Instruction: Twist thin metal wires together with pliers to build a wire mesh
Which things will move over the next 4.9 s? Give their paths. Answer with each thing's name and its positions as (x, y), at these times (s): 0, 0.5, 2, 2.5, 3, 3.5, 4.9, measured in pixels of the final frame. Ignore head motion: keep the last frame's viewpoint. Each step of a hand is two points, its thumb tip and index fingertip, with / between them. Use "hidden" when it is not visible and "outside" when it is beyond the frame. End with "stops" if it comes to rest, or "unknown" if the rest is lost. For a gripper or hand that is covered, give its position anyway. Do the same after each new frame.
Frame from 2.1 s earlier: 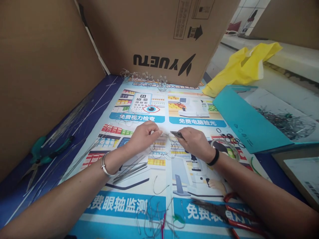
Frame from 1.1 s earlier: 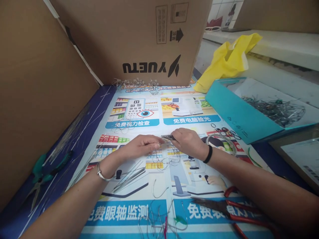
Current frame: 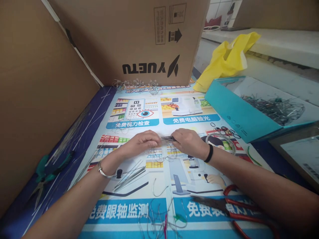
thin wire mesh piece: (162, 151) (163, 151) (165, 152) (165, 152) (165, 155) (165, 154) (167, 155)
left hand: (158, 144)/(162, 146) (159, 146)/(162, 149) (161, 146)/(161, 147) (161, 143)/(161, 145) (163, 144)/(165, 147) (163, 145)/(166, 146) (163, 151)/(167, 151)
right hand: (172, 141)/(175, 140) (172, 141)/(174, 140) (170, 139)/(179, 144) (170, 139)/(180, 143) (168, 143)/(176, 145) (167, 141)/(176, 145) (176, 147)/(189, 149)

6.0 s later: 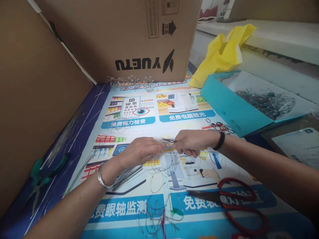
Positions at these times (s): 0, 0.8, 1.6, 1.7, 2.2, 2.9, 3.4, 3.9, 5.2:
small dark needle-nose pliers: (172, 141) (173, 143) (171, 132) (171, 131) (166, 128) (167, 128) (173, 128) (172, 130) (174, 135)
thin wire mesh piece: (165, 156) (165, 158) (168, 156) (167, 153) (160, 148) (163, 151) (164, 148) (162, 147) (162, 147)
left hand: (160, 154)/(164, 154) (160, 154)/(164, 153) (162, 154)/(167, 152) (158, 148)/(164, 145) (152, 141)/(156, 142) (159, 146)/(161, 148) (158, 146)/(162, 147) (152, 139)/(156, 139) (154, 143)/(157, 145)
right hand: (173, 149)/(182, 154) (176, 148)/(184, 152) (171, 135)/(177, 137) (171, 135)/(177, 138) (163, 132)/(169, 139) (163, 131)/(168, 137) (169, 130)/(173, 135) (167, 133)/(171, 138) (183, 135)/(185, 139)

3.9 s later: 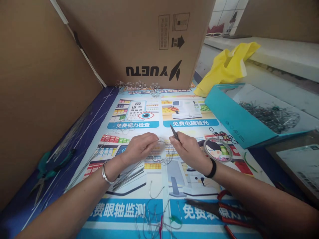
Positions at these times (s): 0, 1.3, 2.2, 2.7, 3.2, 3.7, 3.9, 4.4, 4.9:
small dark needle-nose pliers: (175, 135) (177, 141) (174, 134) (168, 138) (175, 132) (170, 139) stops
thin wire mesh piece: (164, 151) (164, 151) (160, 146) (160, 148) (158, 143) (162, 148) stops
left hand: (156, 143)/(159, 143) (157, 147)/(159, 148) (156, 141)/(159, 143) (158, 144)/(160, 146) (152, 136)/(153, 139) (157, 144)/(161, 145) (157, 146)/(161, 148) (157, 143)/(159, 146) (156, 144)/(157, 146)
right hand: (170, 138)/(174, 143) (185, 142)/(187, 145) (173, 137)/(177, 135) (166, 142)/(167, 139) (171, 134)/(171, 132) (166, 142)/(172, 147) (167, 142)/(172, 147) (169, 142)/(173, 141) (168, 141)/(172, 142)

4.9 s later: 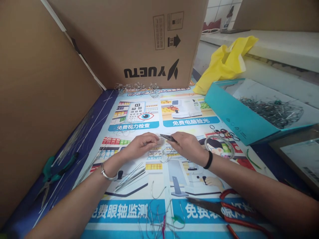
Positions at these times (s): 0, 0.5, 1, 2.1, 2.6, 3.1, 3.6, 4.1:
right hand: (168, 141)/(172, 142) (170, 139)/(174, 143) (172, 138)/(176, 143) (171, 139)/(175, 143) (173, 137)/(176, 141) (176, 140)/(179, 141) (179, 140)/(180, 143) (178, 139)/(175, 135)

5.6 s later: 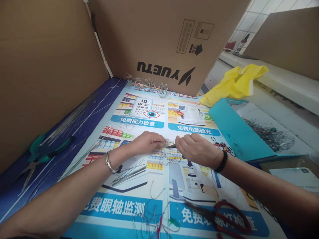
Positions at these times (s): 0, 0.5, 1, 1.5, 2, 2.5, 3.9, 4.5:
small dark needle-nose pliers: (174, 146) (177, 140) (177, 142) (175, 142) (176, 142) (177, 141) (173, 144) (173, 144)
left hand: (160, 144)/(163, 149) (161, 144)/(163, 146) (160, 144)/(165, 143) (159, 142)/(164, 143) stops
right hand: (181, 144)/(180, 144) (183, 138)/(182, 137) (183, 138)/(183, 141) (181, 139)/(180, 141) (181, 140)/(180, 142) (180, 141)/(179, 140) (175, 145)/(176, 145) (174, 145)/(174, 144)

